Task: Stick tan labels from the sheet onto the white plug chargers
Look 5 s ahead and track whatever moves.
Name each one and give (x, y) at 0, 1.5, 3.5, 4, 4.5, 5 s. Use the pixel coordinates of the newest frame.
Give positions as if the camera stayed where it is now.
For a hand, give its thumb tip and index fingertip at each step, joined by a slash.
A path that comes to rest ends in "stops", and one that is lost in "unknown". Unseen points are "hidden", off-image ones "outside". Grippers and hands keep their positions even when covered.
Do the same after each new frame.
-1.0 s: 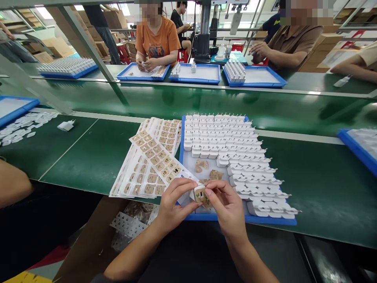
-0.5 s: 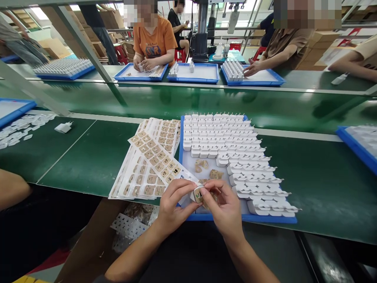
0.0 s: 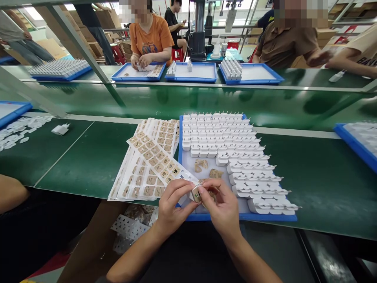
sheet of tan labels: (159, 160) (159, 160) (163, 167) (166, 170) (163, 166) (162, 164)
white plug charger: (196, 193) (196, 192) hidden (87, 152) stops
right hand: (201, 187)/(202, 188) (202, 189)/(194, 180) (195, 179)/(193, 170) (195, 179)/(190, 174) (182, 187)/(175, 184) (180, 188)/(176, 186)

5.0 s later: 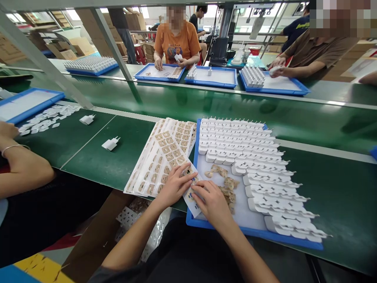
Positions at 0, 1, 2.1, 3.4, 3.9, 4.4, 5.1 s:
white plug charger: (210, 157) (210, 157) (219, 191) (220, 202) (218, 201) (215, 195) (216, 196)
tan label: hidden (195, 203) (226, 210) (224, 205) (221, 204) (217, 198) (219, 202)
left hand: (189, 180)/(198, 174) (190, 181)/(197, 174) (217, 202)/(213, 181) (218, 212)/(225, 192) (216, 210)/(224, 192) (213, 206)/(214, 191) (218, 203)/(219, 197)
right hand: (194, 192)/(190, 189) (201, 197)/(198, 201) (235, 206)/(234, 208) (233, 200)/(233, 201) (226, 197)/(227, 200) (218, 203)/(218, 190) (225, 194)/(221, 192)

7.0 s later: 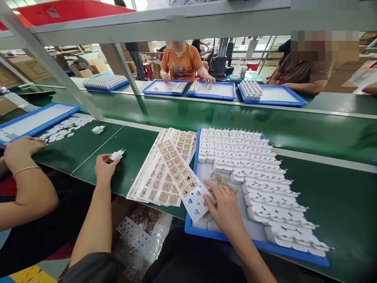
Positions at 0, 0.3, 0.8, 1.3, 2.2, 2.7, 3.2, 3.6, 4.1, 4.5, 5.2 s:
sheet of tan labels: (183, 178) (187, 182) (182, 177) (180, 177) (191, 173) stops
white plug charger: (218, 167) (218, 167) (218, 167) (218, 167) (219, 170) (220, 200) (219, 202) (220, 205) stops
tan label: hidden hidden hidden hidden (217, 210) (223, 217) (226, 217) (223, 209) (221, 208) stops
left hand: (120, 159)/(111, 156) (127, 155)/(119, 148) (193, 192)/(197, 178) (191, 191)/(196, 179) (218, 176)/(220, 172) (216, 204)/(220, 191) (217, 211)/(220, 194) unknown
right hand: (207, 194)/(205, 184) (213, 200)/(207, 194) (204, 190)/(200, 184) (198, 186)/(196, 188) (225, 210)/(223, 213) (229, 213)/(229, 215) (233, 212)/(234, 213) (231, 204)/(232, 205) (229, 204)/(229, 205) (224, 202)/(227, 204) (222, 207)/(220, 198)

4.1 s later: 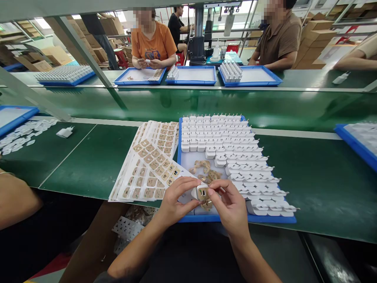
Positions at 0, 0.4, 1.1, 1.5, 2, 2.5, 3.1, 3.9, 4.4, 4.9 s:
sheet of tan labels: (163, 166) (163, 166) (163, 166) (163, 166) (163, 166) (163, 166) (163, 166) (163, 166) (162, 174) (165, 176)
white plug charger: (200, 192) (199, 192) (198, 192) (199, 192) (201, 196) (201, 196) (200, 193) (170, 177) (101, 158) (99, 156)
tan label: (202, 193) (201, 194) (199, 196) (200, 199) (203, 202) (204, 202) (201, 195) (206, 174) hidden hidden
left hand: (201, 200)/(202, 184) (201, 198)/(201, 185) (199, 199)/(194, 190) (200, 198)/(198, 194) (201, 200)/(201, 199) (201, 201)/(201, 201) (200, 199)/(197, 191) (172, 181)/(165, 166) (105, 159)/(97, 157) unknown
right hand: (210, 189)/(210, 189) (205, 187)/(208, 189) (203, 193)/(200, 185) (202, 193)/(202, 188) (206, 193)/(204, 192) (206, 195)/(204, 193) (204, 190)/(202, 184) (211, 183)/(207, 175) (193, 179)/(190, 171) (190, 177)/(183, 169)

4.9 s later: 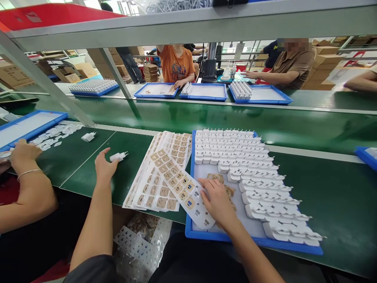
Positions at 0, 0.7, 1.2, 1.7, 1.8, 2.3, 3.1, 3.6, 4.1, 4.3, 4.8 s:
sheet of tan labels: (183, 186) (181, 189) (181, 190) (178, 190) (177, 188) (180, 180) (184, 184) (193, 184) stops
white plug charger: (223, 167) (223, 167) (223, 167) (223, 167) (223, 167) (223, 167) (223, 167) (224, 168) (213, 192) (214, 195) (216, 206)
tan label: hidden hidden hidden hidden hidden hidden (202, 203) (211, 208) (217, 220) (217, 222) (222, 209)
right hand: (203, 190)/(197, 181) (201, 190)/(196, 187) (195, 192)/(191, 186) (201, 198)/(193, 196) (199, 200)/(192, 195) (194, 198)/(188, 192) (208, 199)/(205, 201) (215, 206)/(212, 209) (226, 214)/(223, 215) (223, 216)/(223, 217) (231, 203)/(229, 204)

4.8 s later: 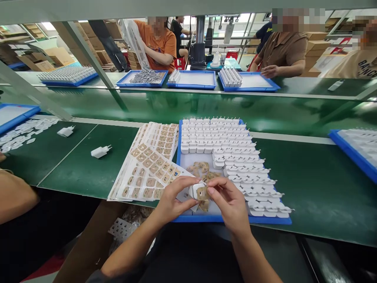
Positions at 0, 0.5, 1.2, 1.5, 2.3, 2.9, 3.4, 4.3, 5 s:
white plug charger: (198, 191) (197, 191) (196, 191) (195, 190) (196, 194) (196, 194) (180, 180) hidden (89, 157)
left hand: (199, 199)/(200, 181) (200, 201)/(200, 183) (199, 200)/(200, 183) (197, 197)/(197, 182) (198, 198)/(197, 191) (198, 200)/(194, 190) (183, 187)/(177, 173) unknown
right hand: (210, 187)/(209, 188) (208, 187)/(207, 188) (201, 188)/(203, 188) (196, 190)/(199, 180) (199, 191)/(197, 189) (202, 193)/(196, 186) (211, 188)/(208, 189) (197, 180)/(191, 174) (183, 175)/(179, 172)

